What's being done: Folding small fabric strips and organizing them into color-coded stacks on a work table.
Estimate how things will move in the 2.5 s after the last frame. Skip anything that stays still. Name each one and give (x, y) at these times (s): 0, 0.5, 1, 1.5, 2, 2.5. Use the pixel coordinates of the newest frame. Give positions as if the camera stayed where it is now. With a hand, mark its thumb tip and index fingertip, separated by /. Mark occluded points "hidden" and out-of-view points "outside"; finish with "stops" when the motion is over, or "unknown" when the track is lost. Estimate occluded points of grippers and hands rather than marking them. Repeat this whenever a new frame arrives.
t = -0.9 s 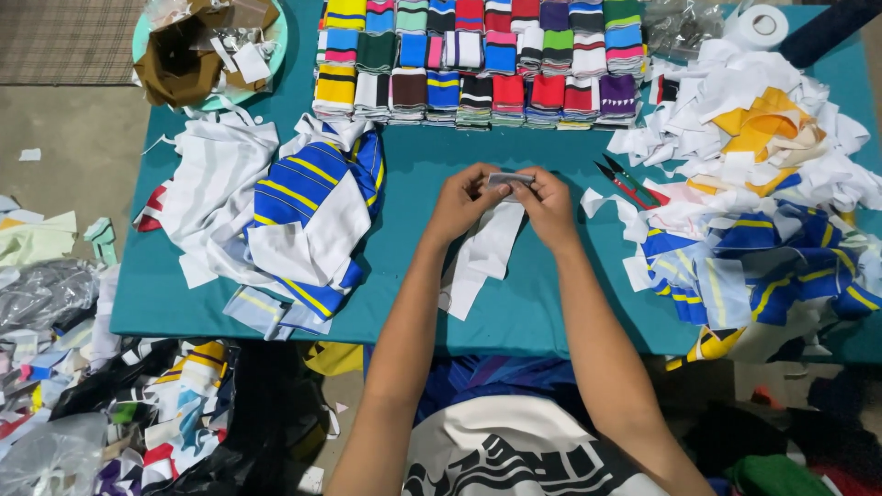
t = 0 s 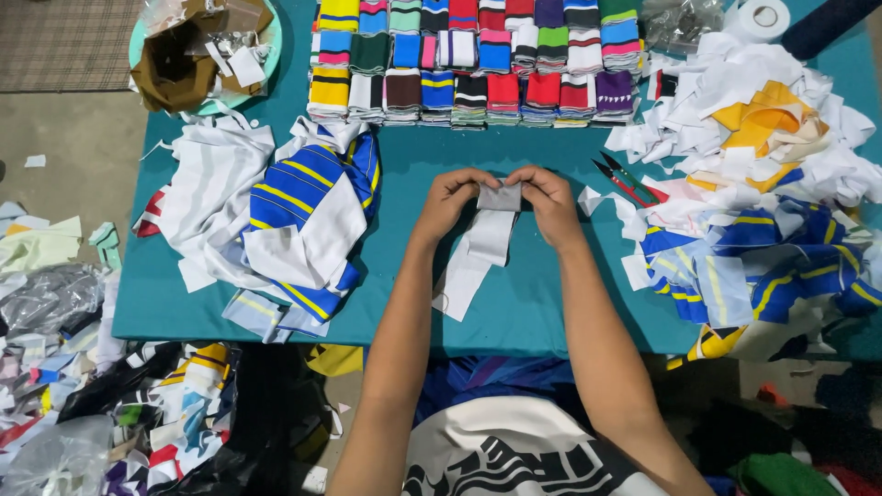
left hand: (481, 183)/(499, 180) (501, 192)/(496, 161) (494, 172)/(493, 175) (500, 184)/(497, 182) stops
right hand: (520, 184)/(508, 180) (504, 182)/(503, 176) (500, 186)/(495, 181) (501, 188)/(496, 177) (511, 187)/(504, 175) (519, 187)/(510, 174)

